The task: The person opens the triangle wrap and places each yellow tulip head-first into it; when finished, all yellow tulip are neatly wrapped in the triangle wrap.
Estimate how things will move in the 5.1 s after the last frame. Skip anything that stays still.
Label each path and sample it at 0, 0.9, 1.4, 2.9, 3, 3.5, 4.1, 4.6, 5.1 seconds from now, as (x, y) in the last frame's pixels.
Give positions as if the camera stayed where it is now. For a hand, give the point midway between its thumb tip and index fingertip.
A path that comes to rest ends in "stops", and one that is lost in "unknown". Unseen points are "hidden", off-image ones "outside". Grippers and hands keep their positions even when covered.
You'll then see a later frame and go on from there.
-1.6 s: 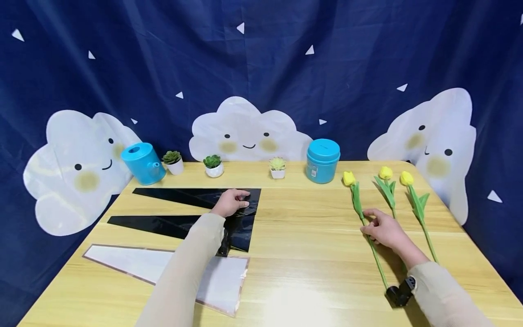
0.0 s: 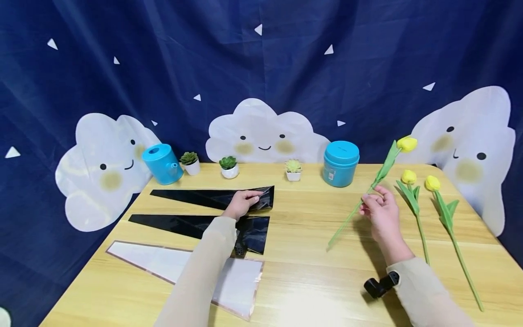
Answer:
yellow tulip: (373, 187) (349, 186) (328, 194) (308, 202) (309, 204) (313, 205) stops
right hand: (368, 192) (337, 189) (320, 195) (273, 215) (274, 215) (286, 206) (302, 206) (317, 206) (321, 208)

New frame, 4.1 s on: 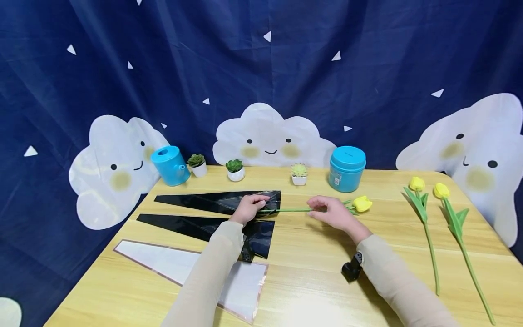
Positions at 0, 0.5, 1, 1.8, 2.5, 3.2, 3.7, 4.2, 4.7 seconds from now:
yellow tulip: (315, 210) (319, 209) (318, 209) (303, 211) (290, 210) stops
black triangular flower wrap: (223, 203) (224, 202) (225, 202) (229, 204) (232, 205) stops
left hand: (266, 200) (266, 201) (266, 202) (271, 202) (273, 206) (280, 211) stops
right hand: (307, 209) (322, 210) (327, 212) (310, 211) (296, 210) (295, 212) (307, 210) (315, 214) (313, 217)

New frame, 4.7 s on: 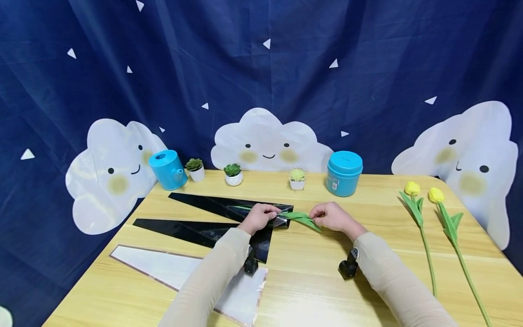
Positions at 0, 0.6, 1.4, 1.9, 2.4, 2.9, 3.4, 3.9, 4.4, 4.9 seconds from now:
yellow tulip: (285, 215) (282, 213) (276, 213) (273, 213) (273, 214) (272, 215) (267, 215) (257, 213) (253, 211) (250, 210)
right hand: (312, 221) (307, 219) (295, 217) (292, 216) (301, 216) (304, 219) (297, 215) (288, 212) stops

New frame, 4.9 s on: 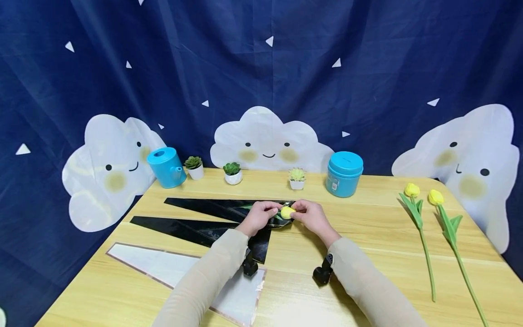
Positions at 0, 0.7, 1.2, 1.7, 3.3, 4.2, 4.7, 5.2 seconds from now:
yellow tulip: (249, 209) (243, 207) (240, 205) (235, 201) (231, 199) stops
left hand: (279, 209) (280, 205) (278, 202) (274, 196) (242, 233) (241, 238) (241, 237) (239, 234)
right hand: (290, 213) (282, 208) (278, 207) (289, 205) (426, 257) (425, 261) unknown

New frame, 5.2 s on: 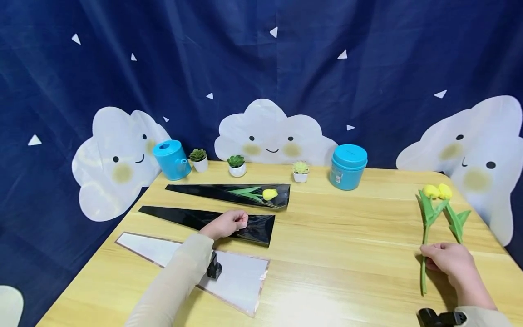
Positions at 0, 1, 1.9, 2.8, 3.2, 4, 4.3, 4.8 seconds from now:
yellow tulip: (427, 234) (362, 199) (321, 210) (309, 219) (314, 223) (308, 222) stops
right hand: (421, 252) (339, 224) (289, 219) (274, 225) (285, 219) (302, 223) (307, 225) (306, 228)

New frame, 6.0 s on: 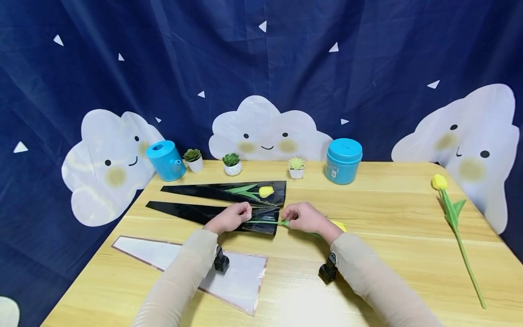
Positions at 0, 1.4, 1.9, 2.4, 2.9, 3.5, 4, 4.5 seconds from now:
yellow tulip: (283, 223) (279, 225) (271, 222) (260, 223) (255, 224) stops
right hand: (285, 223) (297, 228) (290, 224) (282, 222) (277, 222) (287, 226) (294, 234) (292, 230)

